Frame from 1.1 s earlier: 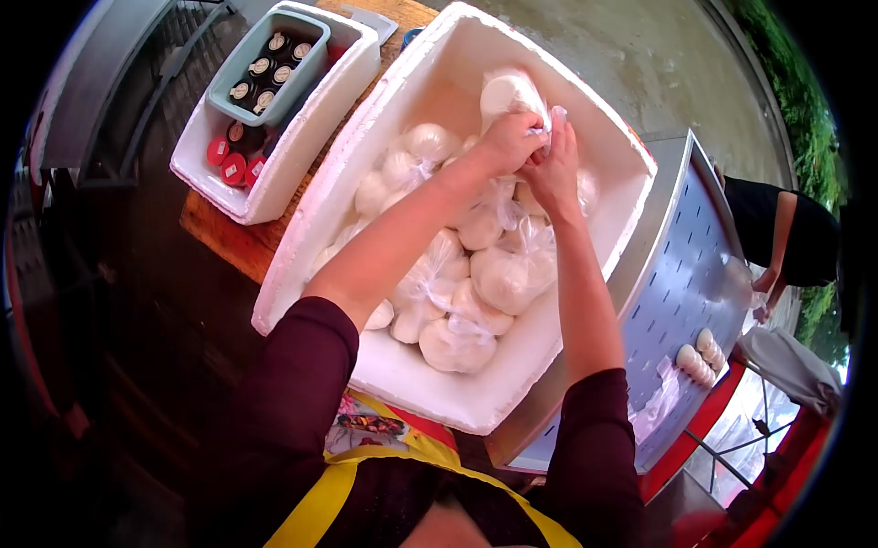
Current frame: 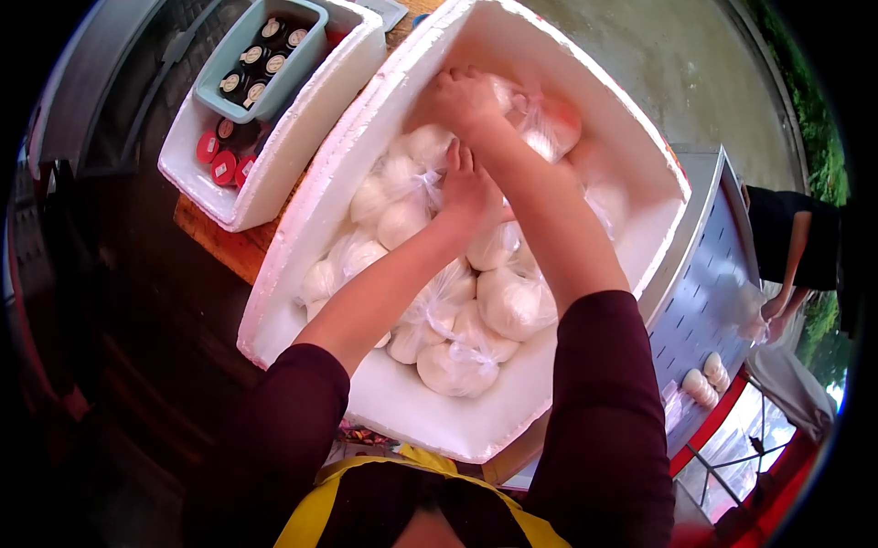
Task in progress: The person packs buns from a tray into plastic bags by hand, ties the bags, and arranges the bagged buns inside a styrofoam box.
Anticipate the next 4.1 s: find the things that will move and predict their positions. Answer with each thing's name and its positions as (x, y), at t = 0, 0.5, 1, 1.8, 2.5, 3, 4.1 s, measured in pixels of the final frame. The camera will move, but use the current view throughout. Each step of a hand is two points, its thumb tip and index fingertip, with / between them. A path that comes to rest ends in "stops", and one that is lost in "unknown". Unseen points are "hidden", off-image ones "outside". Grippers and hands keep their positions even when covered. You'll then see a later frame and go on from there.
clear plastic bag of white buns: (528, 116) (549, 133) (555, 129) (569, 139) (576, 139) (587, 152) (572, 146)
knotted clear bag of several buns: hidden hidden hidden (746, 73) (746, 73) (746, 73) (487, 105)
left hand: (514, 201)/(500, 143) (488, 213)/(479, 167) (484, 188)/(474, 159) (479, 119)/(465, 96) (489, 195)/(479, 152) (486, 198)/(478, 164) (445, 138)/(441, 131)
right hand: (451, 110)/(453, 100) (491, 132)/(494, 130) (495, 128)/(495, 124) (499, 131)/(502, 128) (503, 143)/(515, 133) (513, 143)/(520, 123) (512, 155)/(519, 130)

